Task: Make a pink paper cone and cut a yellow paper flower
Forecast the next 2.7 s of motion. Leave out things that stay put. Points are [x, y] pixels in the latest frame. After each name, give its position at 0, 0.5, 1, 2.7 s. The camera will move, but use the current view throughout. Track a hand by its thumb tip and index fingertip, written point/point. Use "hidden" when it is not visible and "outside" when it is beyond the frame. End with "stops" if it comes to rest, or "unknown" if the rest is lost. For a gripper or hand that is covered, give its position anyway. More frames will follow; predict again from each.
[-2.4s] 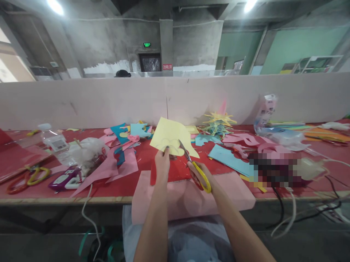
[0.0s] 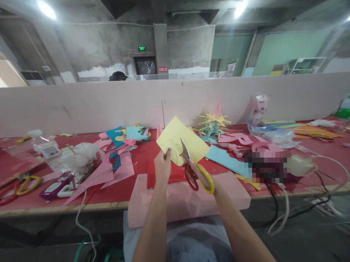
right hand: [192, 161]/[184, 167] [190, 160]/[188, 174] [189, 163]/[185, 169] [190, 163]/[184, 170]

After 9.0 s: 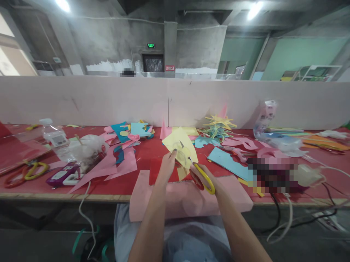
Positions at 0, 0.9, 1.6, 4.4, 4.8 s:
right hand: [191, 165]/[196, 176] [189, 173]/[194, 177] [189, 164]/[188, 173] [188, 164]/[187, 171] [189, 164]/[192, 174]

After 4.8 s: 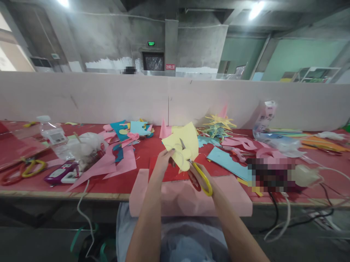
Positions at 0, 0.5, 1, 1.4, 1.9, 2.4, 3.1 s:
left hand: [175, 151]/[175, 155] [172, 151]/[174, 152] [173, 152]/[174, 154] [175, 152]/[176, 153] [177, 152]/[179, 151] [170, 149]/[170, 149] [173, 153]/[175, 152]
right hand: [189, 164]/[192, 173] [191, 165]/[191, 173] [190, 164]/[190, 172] [191, 164]/[193, 173] [192, 163]/[192, 175] [190, 164]/[184, 171] [191, 164]/[189, 176]

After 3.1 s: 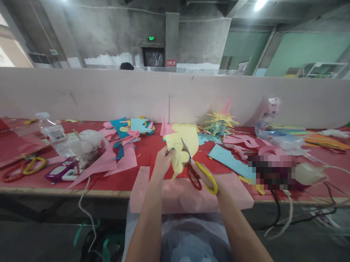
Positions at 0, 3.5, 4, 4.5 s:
yellow paper sheet with flower outline: [181, 147] [188, 152] stops
scissors with red and yellow handles: [197, 169] hidden hidden [204, 171]

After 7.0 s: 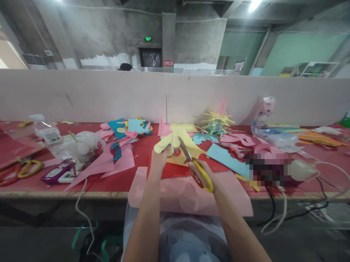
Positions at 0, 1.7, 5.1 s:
yellow paper sheet with flower outline: [178, 143] [179, 149] [184, 147]
left hand: [173, 144]/[174, 145] [175, 150]/[176, 150] [177, 154]/[176, 153]

